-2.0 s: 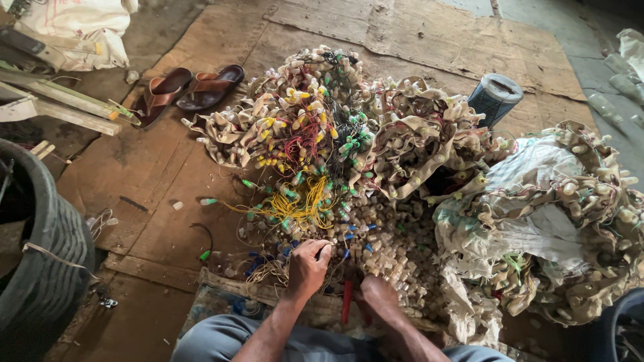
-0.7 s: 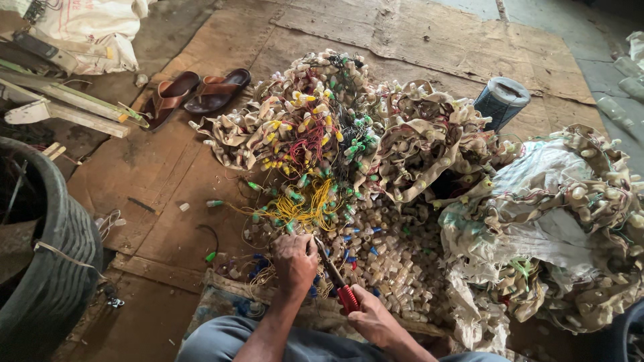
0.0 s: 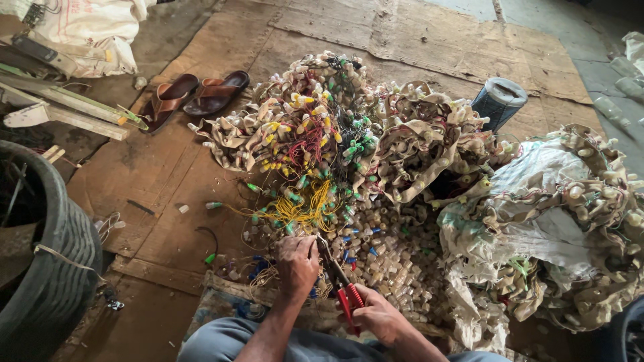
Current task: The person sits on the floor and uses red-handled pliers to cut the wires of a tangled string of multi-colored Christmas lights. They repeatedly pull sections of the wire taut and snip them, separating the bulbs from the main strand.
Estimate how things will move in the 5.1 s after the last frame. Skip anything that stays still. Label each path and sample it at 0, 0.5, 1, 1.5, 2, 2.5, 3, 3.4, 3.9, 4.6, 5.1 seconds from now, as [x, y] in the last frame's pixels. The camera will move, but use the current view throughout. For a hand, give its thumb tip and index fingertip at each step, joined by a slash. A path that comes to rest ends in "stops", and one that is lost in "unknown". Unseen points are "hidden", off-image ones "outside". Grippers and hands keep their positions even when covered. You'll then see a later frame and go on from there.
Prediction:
right hand: [351, 319]/[342, 301] [342, 302]/[347, 285] [335, 290]/[340, 310] [335, 298]/[339, 297] [338, 297]/[340, 277] [341, 298]/[340, 281] [353, 300]/[345, 286] [351, 298]/[351, 281] [348, 294]/[342, 288] [341, 292]/[344, 292] [339, 296]/[340, 295]

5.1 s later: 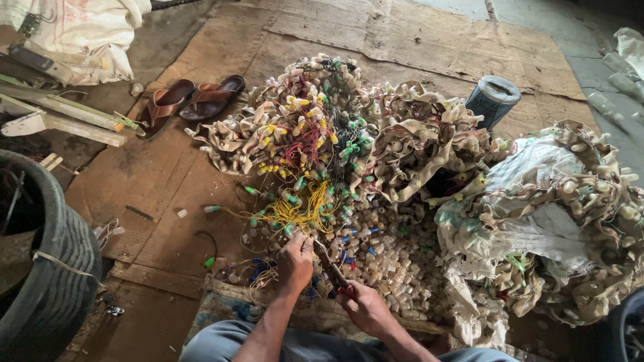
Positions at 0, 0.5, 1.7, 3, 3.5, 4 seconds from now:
red-handled pliers: [336, 276] [338, 278] [342, 280] [347, 295] [347, 294] [344, 286]
left hand: [309, 238]/[308, 241] [311, 245]/[311, 246] [307, 256]/[313, 255] [329, 264]/[334, 260] [324, 266]/[334, 258] [320, 248]/[318, 247]
right hand: [338, 296]/[339, 295] [342, 299]/[343, 295] [344, 299]/[351, 301] [339, 270]/[341, 271] [343, 270]/[345, 276] [349, 274]/[353, 266]

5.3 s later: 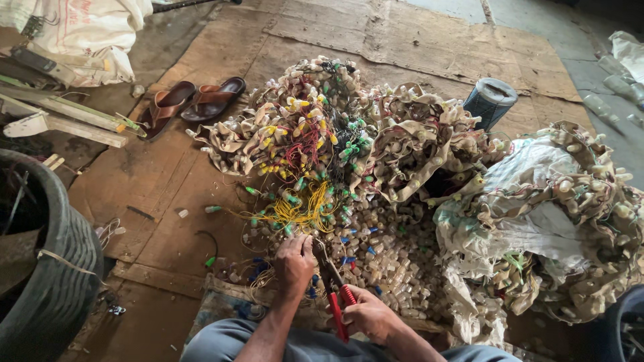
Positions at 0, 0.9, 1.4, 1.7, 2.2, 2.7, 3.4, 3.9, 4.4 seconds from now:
red-handled pliers: [333, 285] [340, 283] [350, 261] [357, 261] [359, 272] [359, 294] [365, 318] stops
tangled beige light string with blue bulbs: [276, 273] [277, 274] [279, 271] [279, 271] [285, 269] [284, 272] [298, 273] [287, 281] [287, 277]
left hand: [308, 238]/[304, 235] [314, 243]/[313, 240] [305, 240]/[305, 239] [306, 237]/[312, 240] [301, 238]/[304, 232] [317, 282]/[301, 269] [304, 252]/[302, 236] [334, 269]/[338, 265] [329, 261]/[330, 258]
right hand: [346, 318]/[333, 299] [332, 300]/[343, 297] [349, 279]/[343, 281] [353, 270]/[354, 273] [357, 281]/[361, 287] [359, 285]/[365, 288] [348, 277]/[351, 264] [359, 258]/[354, 260] [363, 261]/[364, 257]

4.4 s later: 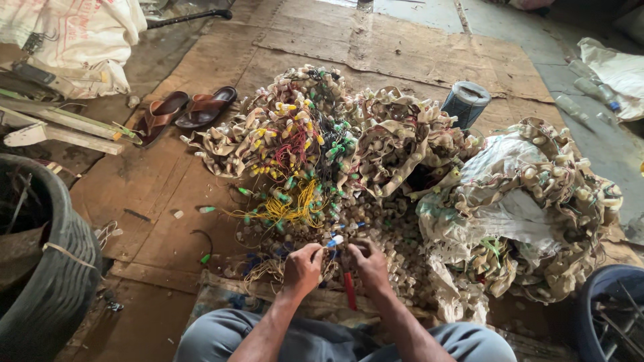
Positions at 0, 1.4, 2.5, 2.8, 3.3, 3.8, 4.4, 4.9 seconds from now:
red-handled pliers: [348, 281] [327, 262] [337, 253] [346, 265] [342, 252] [360, 236] [350, 258] [330, 270]
left hand: [321, 250]/[321, 247] [304, 238]/[310, 230] [307, 238]/[306, 224] [301, 232]/[301, 223] [310, 241]/[313, 232] [327, 259]/[329, 248] [305, 234]/[305, 233] [299, 229]/[296, 225]
right hand: [353, 250]/[354, 248] [340, 297]/[340, 285] [334, 271]/[334, 280] [342, 264]/[346, 275] [334, 259]/[335, 257] [346, 250]/[354, 242] [349, 255]/[349, 262] [326, 289]/[329, 272]

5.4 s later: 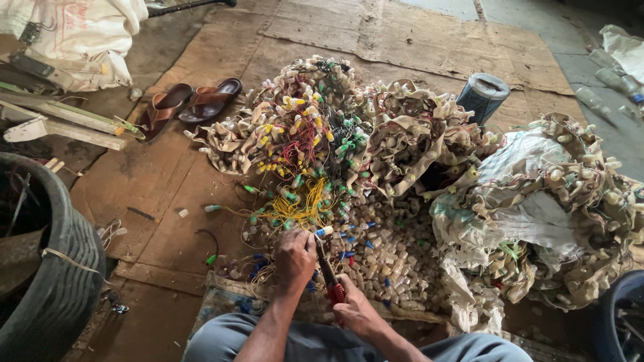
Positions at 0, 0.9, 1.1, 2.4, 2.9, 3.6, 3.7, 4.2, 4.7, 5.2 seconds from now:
red-handled pliers: [330, 277] [348, 265] [351, 266] [349, 261] [333, 283] [331, 276] stops
tangled beige light string with blue bulbs: [278, 269] [278, 270] [280, 268] [295, 240] [278, 258] [274, 262] stops
left hand: [311, 237]/[308, 233] [307, 236]/[309, 233] [297, 228]/[303, 220] [278, 225]/[275, 220] [296, 232]/[292, 225] [299, 243]/[304, 242] [301, 242]/[301, 234] [298, 246]/[301, 227] [296, 246]/[301, 226] [302, 243]/[300, 226]
right hand: [336, 308]/[332, 289] [341, 270]/[341, 283] [345, 269]/[345, 278] [346, 269]/[343, 264] [342, 303]/[344, 305] [342, 301]/[331, 287] [342, 300]/[331, 283] [340, 301]/[333, 287] [347, 299]/[339, 278] [343, 301]/[335, 282]

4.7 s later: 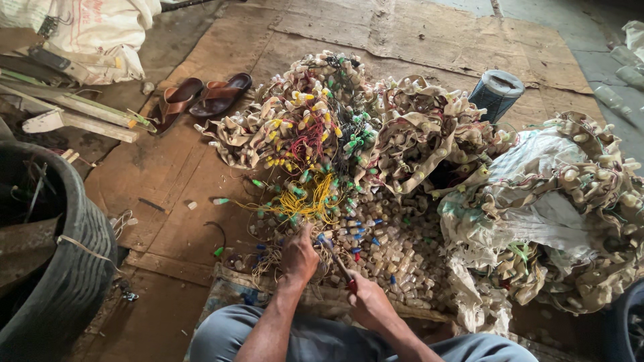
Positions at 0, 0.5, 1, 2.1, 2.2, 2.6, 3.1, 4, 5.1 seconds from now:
red-handled pliers: [342, 268] [340, 272] [337, 268] [339, 270] [339, 272] [363, 249] [358, 267] [345, 299] [345, 299]
tangled beige light string with blue bulbs: [281, 257] [281, 257] [281, 258] [283, 259] [283, 259] [290, 252] [295, 250] [307, 233] [327, 250]
left hand: [304, 242]/[309, 222] [310, 239]/[308, 222] [310, 246]/[311, 219] [314, 248]/[316, 218] [315, 247]/[311, 220] [309, 237]/[307, 225] [311, 258]/[309, 255] [309, 248]/[306, 242] [325, 253]/[325, 243]
right hand: [354, 296]/[346, 275] [349, 297]/[342, 279] [348, 297]/[339, 285] [343, 290]/[345, 293] [336, 286]/[343, 297] [358, 262]/[362, 269] [354, 276]/[358, 283] [338, 266]/[348, 240] [349, 258]/[339, 242]

